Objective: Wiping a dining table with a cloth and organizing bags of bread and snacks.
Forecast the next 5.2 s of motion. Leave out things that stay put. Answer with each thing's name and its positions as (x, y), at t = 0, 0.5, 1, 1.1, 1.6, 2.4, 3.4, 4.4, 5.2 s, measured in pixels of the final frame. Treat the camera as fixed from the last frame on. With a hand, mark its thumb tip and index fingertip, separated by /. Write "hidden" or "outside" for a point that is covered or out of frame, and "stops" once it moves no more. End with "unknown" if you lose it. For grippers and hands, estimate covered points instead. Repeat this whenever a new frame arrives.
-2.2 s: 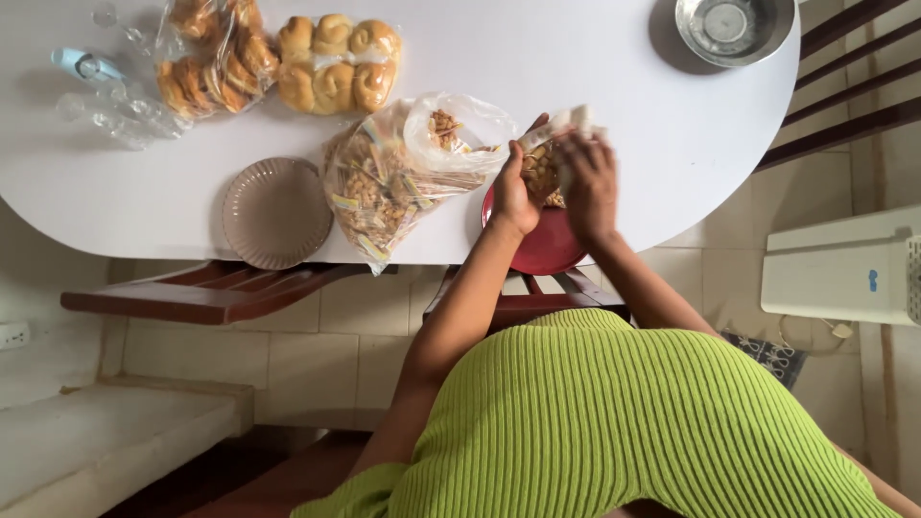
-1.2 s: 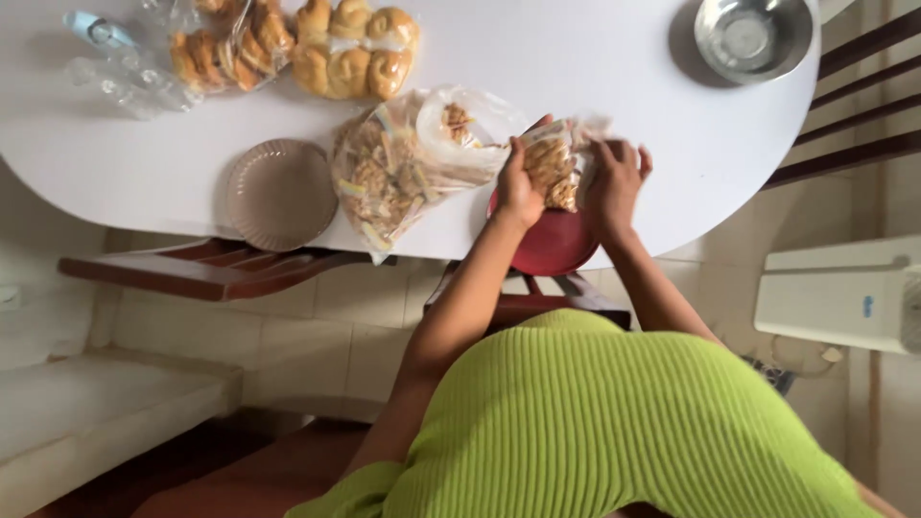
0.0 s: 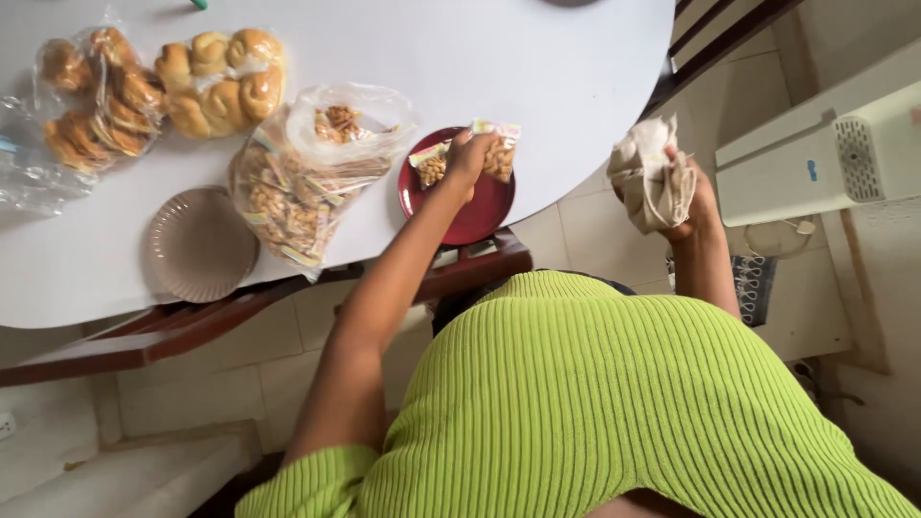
beige cloth: (651, 176) (707, 226) (688, 168) (686, 135) outside outside outside (570, 37) (595, 68)
small clear snack packet: (499, 152) (538, 169) (533, 127) (531, 138) (561, 64) stops
small clear snack packet: (482, 144) (465, 164) stops
left hand: (494, 132)/(498, 133) (538, 150)/(535, 144) (530, 126)/(520, 115) (525, 128)/(517, 117) outside outside outside (521, 68)/(504, 59) (600, 124)/(599, 123)
right hand: (673, 148)/(643, 144) (732, 205)/(704, 201) (712, 144)/(688, 150) (710, 95)/(674, 113) outside outside unknown

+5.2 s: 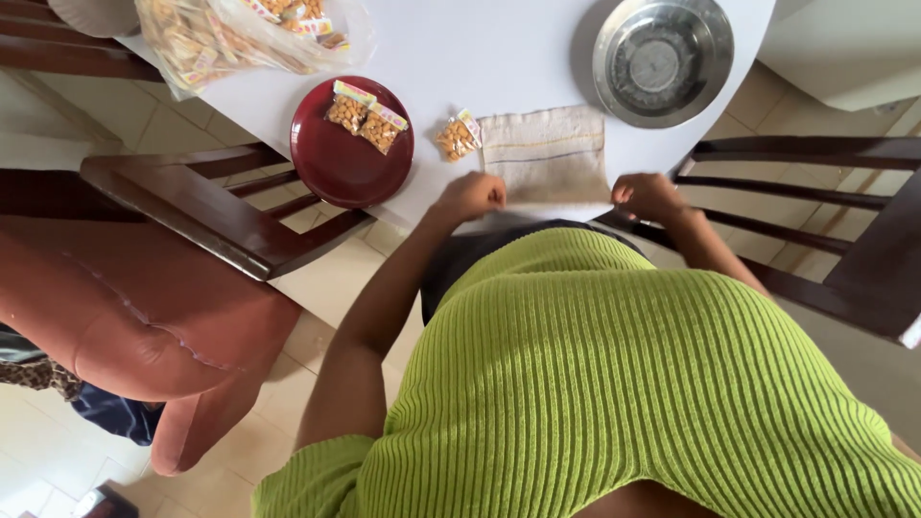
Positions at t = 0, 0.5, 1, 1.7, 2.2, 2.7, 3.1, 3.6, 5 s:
beige cloth: (544, 158) (538, 137) (531, 138) (508, 147) (590, 149) (413, 75) (403, 100) (341, 110) (386, 247)
small clear snack packet: (458, 137) (458, 137) (458, 137) (446, 138) (473, 124) (329, 117) (151, 161) (269, 128) (268, 306)
left hand: (497, 206)/(498, 204) (484, 130)/(481, 118) (508, 191)/(508, 174) (441, 147)/(443, 114) (489, 136)/(472, 123) (346, 88)/(391, 40) (219, 116)/(240, 68) (342, 105)/(356, 85) (343, 208)/(354, 150)
right hand: (613, 202)/(614, 199) (601, 130)/(603, 125) (561, 142)/(573, 126) (523, 172)/(547, 153) (611, 126)/(614, 113) (419, 135)/(389, 115) (401, 99)/(407, 63) (362, 132)/(352, 115) (371, 240)/(390, 211)

